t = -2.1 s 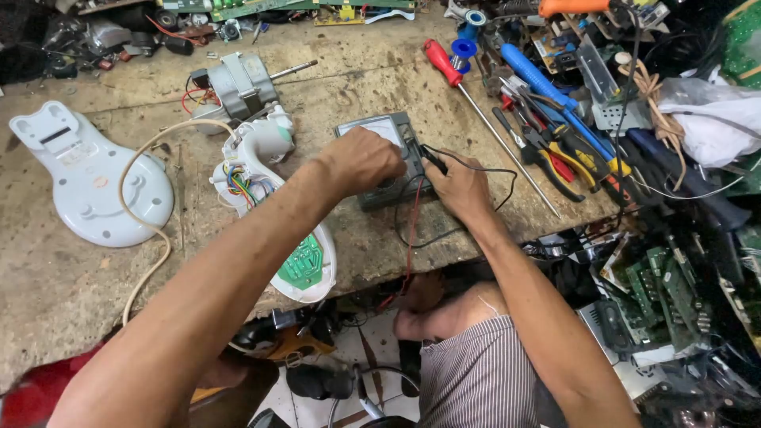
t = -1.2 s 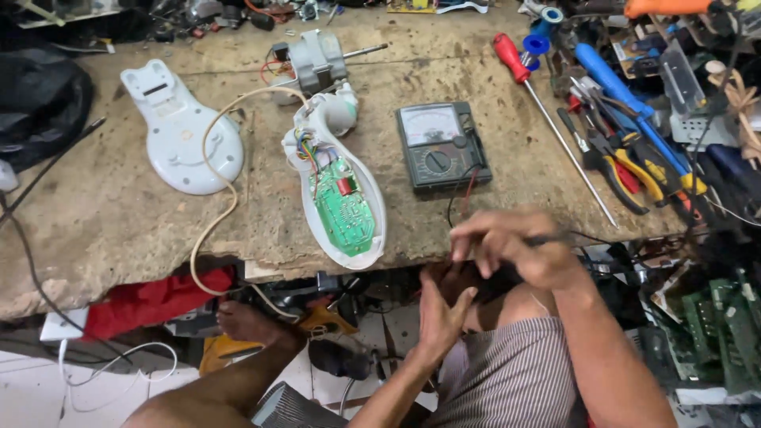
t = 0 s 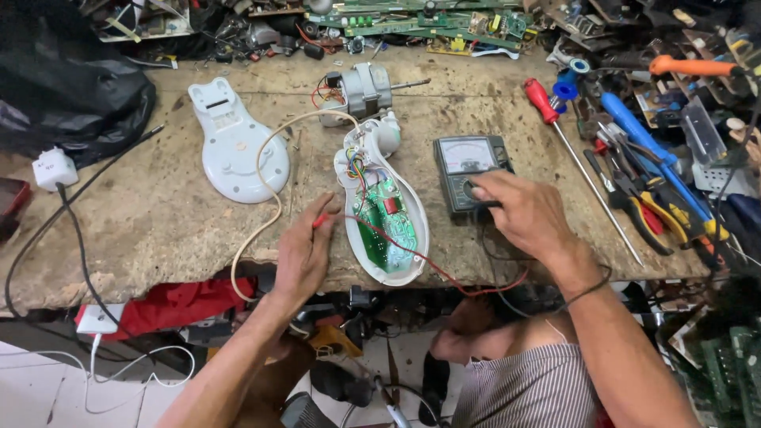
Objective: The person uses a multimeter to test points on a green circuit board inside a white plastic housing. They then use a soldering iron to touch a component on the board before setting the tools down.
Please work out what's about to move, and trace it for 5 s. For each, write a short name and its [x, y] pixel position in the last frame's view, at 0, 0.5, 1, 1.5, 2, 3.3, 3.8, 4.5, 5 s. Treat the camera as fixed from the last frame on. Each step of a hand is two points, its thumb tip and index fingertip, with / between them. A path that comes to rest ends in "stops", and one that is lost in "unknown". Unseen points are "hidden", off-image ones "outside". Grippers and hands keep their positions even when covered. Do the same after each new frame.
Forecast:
white plastic fan housing with green circuit board: [380, 212] [395, 191] [408, 185] [402, 185] [397, 181] [393, 184] [398, 178] stops
grey analog multimeter: [473, 172] [473, 172] [473, 172] [474, 154] [485, 161] stops
red test probe with lead: [321, 221] [318, 184] [374, 213] [373, 215] [338, 230] [329, 223] [330, 217] [328, 206] [343, 212]
black test probe with lead: [489, 203] [466, 207] [481, 201] [492, 165] [449, 182] [440, 208] [454, 189] [448, 195] [452, 196]
left hand: [334, 222]/[336, 194] [338, 189]/[355, 179] [371, 220]/[388, 198] [366, 218]/[382, 206] [365, 225]/[363, 186] [353, 214]/[351, 204] [355, 203]/[352, 195] [353, 192]/[349, 182] [371, 204]/[368, 192]
right hand: [480, 191]/[467, 182] [440, 216]/[433, 211] [460, 198]/[457, 196] [487, 140]/[448, 156] [418, 177]/[413, 171] [423, 195]/[425, 196] [443, 173]/[442, 177] [443, 179]/[437, 186] [433, 186]/[432, 181]

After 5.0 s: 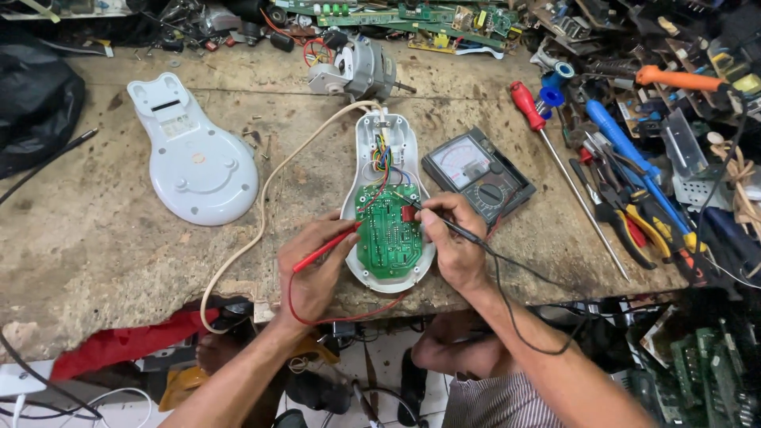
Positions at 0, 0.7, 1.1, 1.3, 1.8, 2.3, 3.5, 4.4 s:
right hand: [427, 212]/[425, 205] [432, 219]/[427, 218] [419, 226]/[416, 224] [421, 224]/[417, 222] [424, 222]/[420, 219] [429, 221]/[424, 219] [428, 219]/[419, 208] [431, 220]/[422, 210]

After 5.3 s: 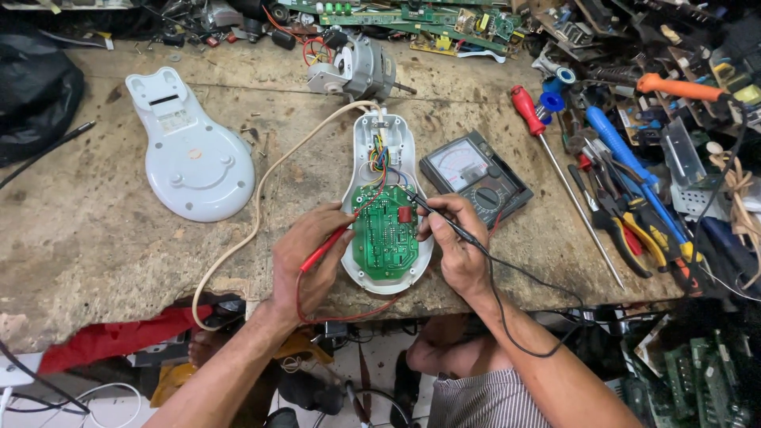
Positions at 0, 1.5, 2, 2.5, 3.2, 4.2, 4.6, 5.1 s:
red test probe with lead: [327, 244] [325, 217] [329, 214] stops
black test probe with lead: [445, 220] [434, 224] [456, 223] [461, 221] [464, 218] [454, 223] stops
left hand: [352, 233]/[354, 220] [348, 210]/[348, 200] [352, 207]/[353, 196] stops
right hand: [435, 216]/[428, 205] [422, 217]/[418, 208] [451, 215]/[444, 206] [457, 212]/[448, 208] [458, 211]/[448, 206] [445, 215]/[439, 210] stops

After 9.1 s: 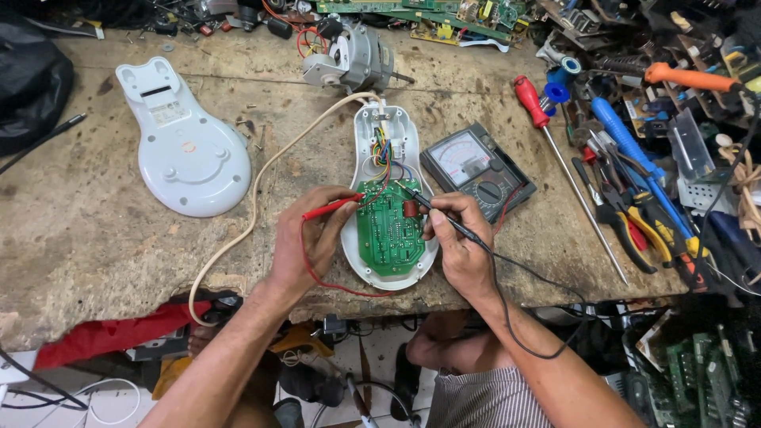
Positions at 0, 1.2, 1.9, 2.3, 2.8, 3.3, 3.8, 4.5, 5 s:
black test probe with lead: [447, 218] [449, 219] [435, 220] [415, 225] [419, 225] [419, 224] [443, 219] [449, 217] [449, 215]
right hand: [438, 211]/[435, 207] [439, 212]/[436, 206] [418, 219]/[418, 207] [403, 225]/[402, 212] [405, 224]/[404, 211] [407, 224]/[403, 210] [436, 214]/[430, 204] [442, 209]/[435, 203] [441, 209]/[436, 203]

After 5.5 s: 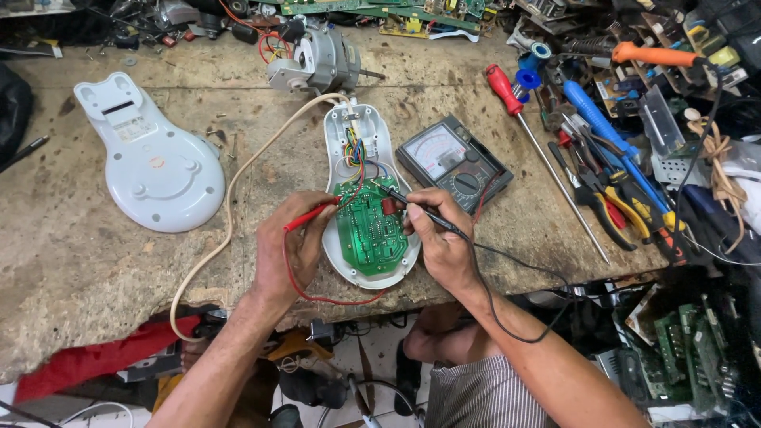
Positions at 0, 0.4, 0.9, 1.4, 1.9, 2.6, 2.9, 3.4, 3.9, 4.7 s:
right hand: [415, 205]/[410, 200] [428, 203]/[420, 197] stops

